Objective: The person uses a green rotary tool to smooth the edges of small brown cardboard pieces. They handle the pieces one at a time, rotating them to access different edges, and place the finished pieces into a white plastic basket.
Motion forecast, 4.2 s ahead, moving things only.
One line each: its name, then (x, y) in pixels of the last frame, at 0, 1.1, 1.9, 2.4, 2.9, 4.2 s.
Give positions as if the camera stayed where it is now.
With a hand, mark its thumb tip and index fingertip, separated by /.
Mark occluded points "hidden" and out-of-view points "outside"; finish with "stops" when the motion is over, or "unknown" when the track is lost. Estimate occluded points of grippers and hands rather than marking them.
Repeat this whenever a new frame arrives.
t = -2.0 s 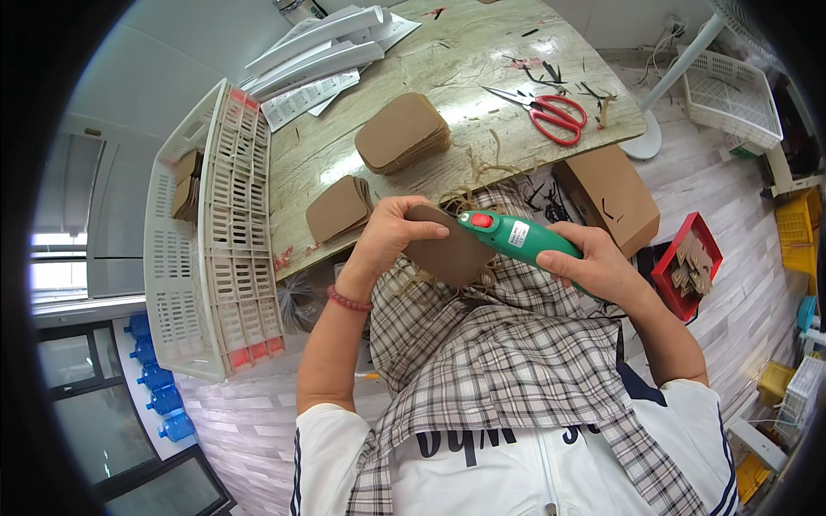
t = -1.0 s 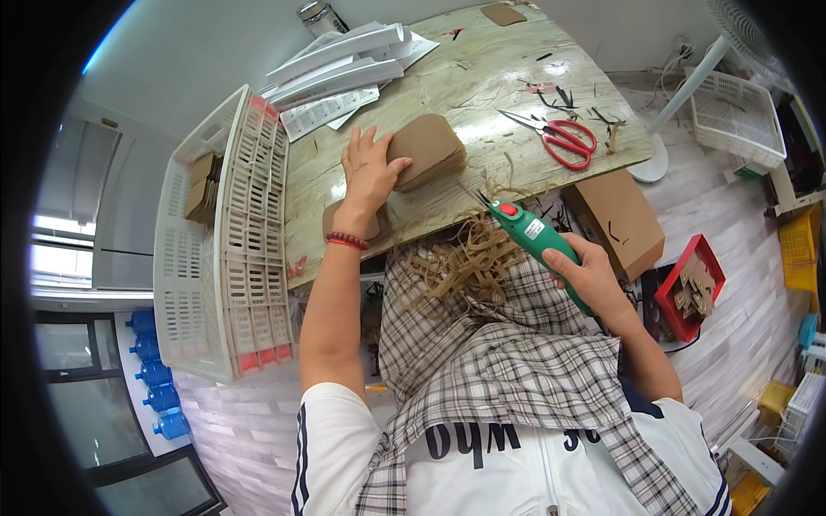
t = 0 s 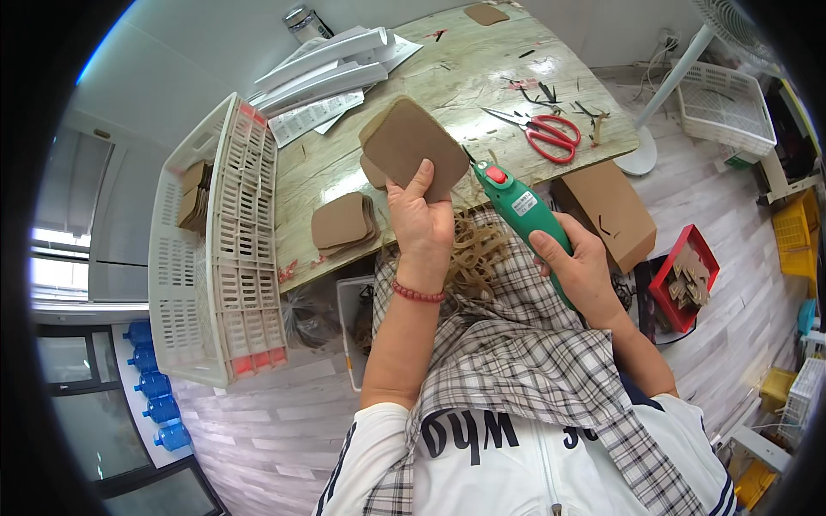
green electric cutting tool: (527, 213) (551, 218) (530, 245) (527, 250) (527, 260) (518, 240)
brown rounded cardboard piece: (414, 150) (445, 196) (458, 250) (419, 244) (431, 253) (340, 221)
left hand: (426, 160)/(398, 143) (446, 214)/(440, 184) (442, 261)/(450, 230) (409, 234)/(401, 223) (422, 240)/(418, 230) (343, 146)/(369, 107)
right hand: (534, 235)/(532, 226) (559, 238)/(555, 232) (539, 262)/(537, 252) (539, 266)/(535, 261) (539, 278)/(539, 264) (527, 254)/(524, 252)

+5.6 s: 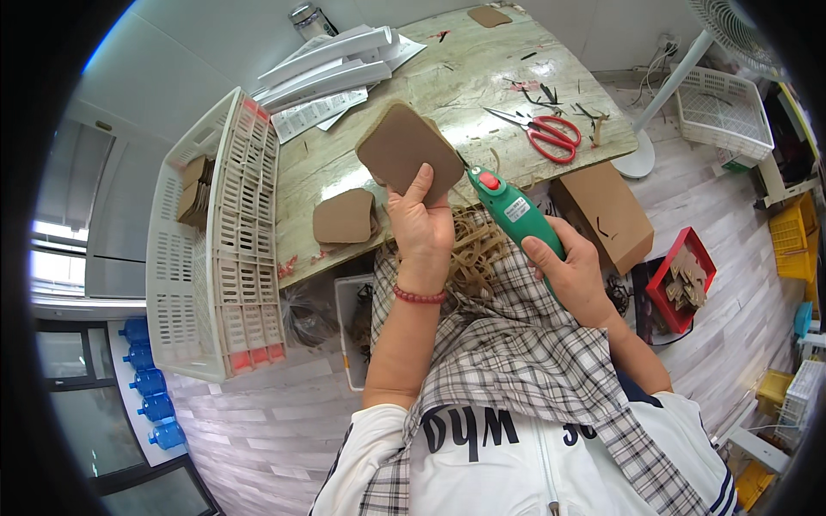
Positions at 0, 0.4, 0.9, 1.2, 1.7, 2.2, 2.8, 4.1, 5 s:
green electric cutting tool: (521, 219) (524, 212) (544, 216) (550, 240) (541, 248) (544, 248) (538, 260) (527, 236) (526, 235)
brown rounded cardboard piece: (409, 154) (439, 172) (446, 192) (440, 207) (463, 241) (434, 237) (440, 244) (344, 215) (344, 215)
left hand: (427, 166)/(403, 149) (460, 190)/(438, 166) (456, 213)/(444, 189) (435, 227)/(431, 193) (451, 258)/(456, 222) (422, 237)/(413, 224) (429, 233)/(427, 224) (369, 168)/(356, 142) (386, 165)/(367, 148)
right hand: (526, 243)/(527, 228) (530, 235)/(531, 220) (548, 239)/(547, 226) (558, 261)/(553, 243) (547, 271)/(547, 251) (555, 266)/(549, 260) (548, 277)/(544, 265) (533, 253)/(532, 249) (534, 251)/(531, 245)

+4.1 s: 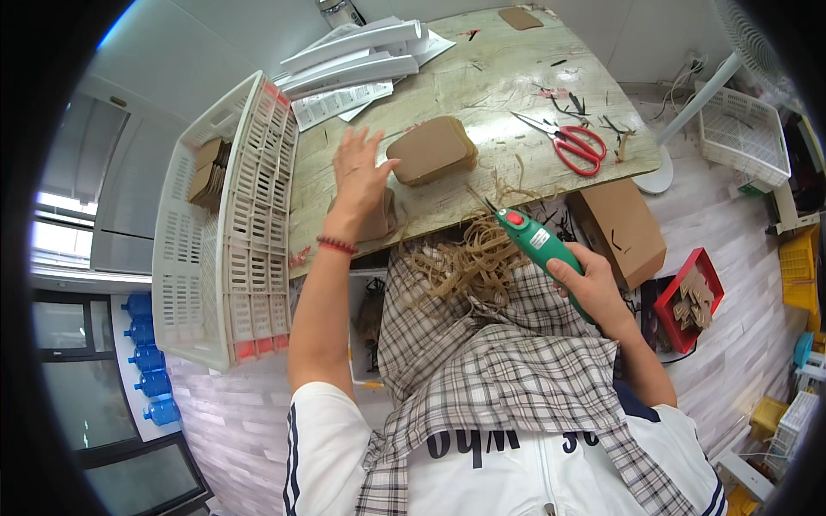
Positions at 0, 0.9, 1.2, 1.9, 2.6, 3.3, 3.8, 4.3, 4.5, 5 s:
green electric cutting tool: (546, 248) (546, 246) (547, 240) (549, 222) (559, 204) (571, 243) (561, 243) (563, 261) (557, 267) (550, 271)
brown rounded cardboard piece: (427, 147) (433, 149) (419, 136) (459, 140) (498, 169) (479, 198) (493, 233) (458, 238) (452, 242) (471, 258)
left hand: (390, 164)/(378, 136) (407, 162)/(389, 143) (400, 152)/(386, 144) (457, 156)/(439, 140) (498, 187)/(484, 166) (460, 215)/(460, 187) (475, 245)/(479, 218) (443, 231)/(438, 219) (437, 228)/(435, 218) (460, 245)/(459, 233)
right hand: (551, 266)/(549, 260) (552, 264)/(549, 256) (552, 258)/(548, 252) (552, 245)/(552, 234) (561, 226)/(562, 216) (578, 264)/(578, 246) (569, 264)/(566, 250) (572, 277)/(566, 271) (569, 282)/(562, 276) (560, 288)/(556, 277)

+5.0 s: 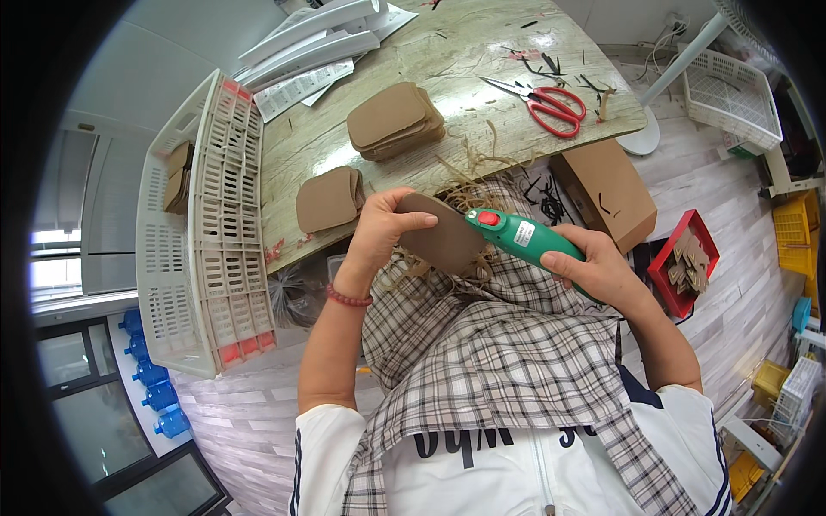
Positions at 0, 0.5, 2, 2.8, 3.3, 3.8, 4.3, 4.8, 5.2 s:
green electric cutting tool: (532, 241) (518, 240) (531, 193) (527, 178) (531, 169) (556, 193) (551, 223) (551, 226) (544, 237)
brown rounded cardboard piece: (441, 235) (444, 256) (328, 196) stops
brown rounded cardboard piece: (387, 115) (387, 115) (380, 103) (432, 125) (458, 144) (445, 161) (455, 199) (437, 210) (419, 221)
left hand: (433, 221)/(432, 208) (442, 243)/(443, 227) (387, 122)/(370, 106) (444, 140)/(426, 122) (470, 163)/(453, 139) (446, 181)/(433, 153) (446, 218)/(446, 182) (421, 214)/(417, 197) (405, 206)/(403, 193)
right hand: (544, 259)/(540, 247) (530, 258)/(526, 246) (536, 216)/(534, 205) (530, 202)/(533, 190) (537, 192)/(538, 184) (564, 215)/(558, 208) (561, 246)/(556, 228) (560, 246)/(553, 236) (556, 255)/(549, 244)

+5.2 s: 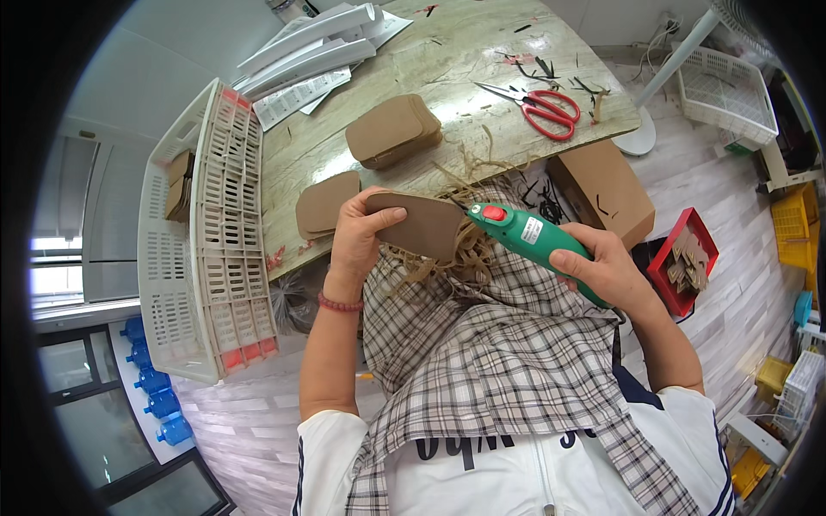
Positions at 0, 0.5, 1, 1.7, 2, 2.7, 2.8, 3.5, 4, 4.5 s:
green electric cutting tool: (539, 239) (530, 248) (495, 237) (531, 221) (533, 214) (527, 187) (527, 186) (510, 153) (521, 169) (508, 206)
brown rounded cardboard piece: (417, 226) (437, 243) (436, 257) (334, 200) stops
brown rounded cardboard piece: (386, 126) (386, 126) (386, 126) (388, 125) (380, 119) (385, 92) (386, 93) (401, 116) (386, 150) (384, 192)
left hand: (403, 211)/(401, 199) (431, 229)/(431, 217) (418, 231)/(420, 211) (367, 140)/(353, 115) (367, 135)/(344, 132) (411, 117)/(384, 99) (412, 118)/(386, 99) (433, 142)/(409, 121) (410, 175)/(391, 147) (390, 211)/(388, 173)
right hand: (552, 257)/(545, 246) (542, 271)/(541, 248) (510, 259)/(506, 242) (538, 240)/(535, 230) (542, 234)/(538, 224) (530, 213)/(533, 196) (528, 212)/(532, 194) (510, 180)/(517, 163) (526, 195)/(526, 179) (516, 233)/(518, 209)

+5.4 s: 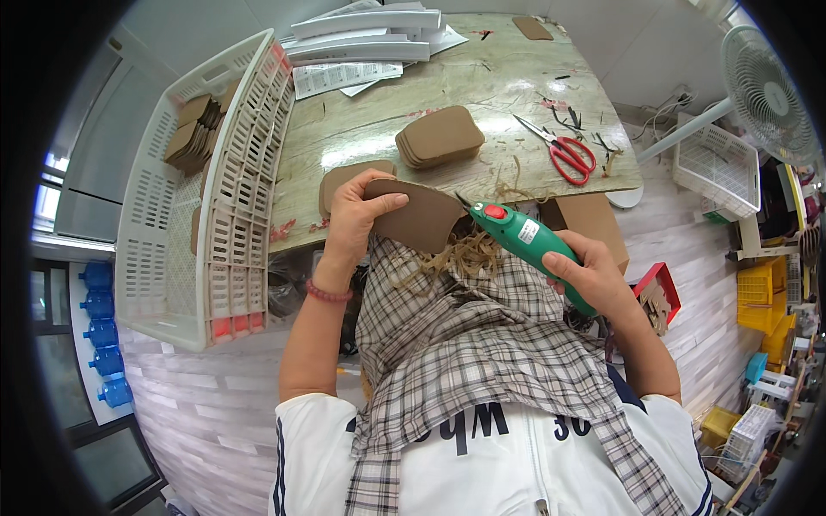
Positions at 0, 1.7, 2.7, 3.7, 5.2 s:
green electric cutting tool: (534, 241) (516, 240) (549, 233) (546, 213) (563, 239)
brown rounded cardboard piece: (416, 215) (421, 227) (375, 185) stops
brown rounded cardboard piece: (441, 132) (441, 132) (443, 134) (443, 125) (472, 203)
left hand: (405, 198)/(400, 186) (409, 207)/(400, 191) (432, 141)/(421, 118) (459, 142)/(434, 120) (461, 221)/(469, 184)
right hand: (545, 257)/(537, 252) (524, 257)/(520, 248) (553, 248)/(549, 245) (548, 233)/(546, 222) (571, 261)/(567, 244)

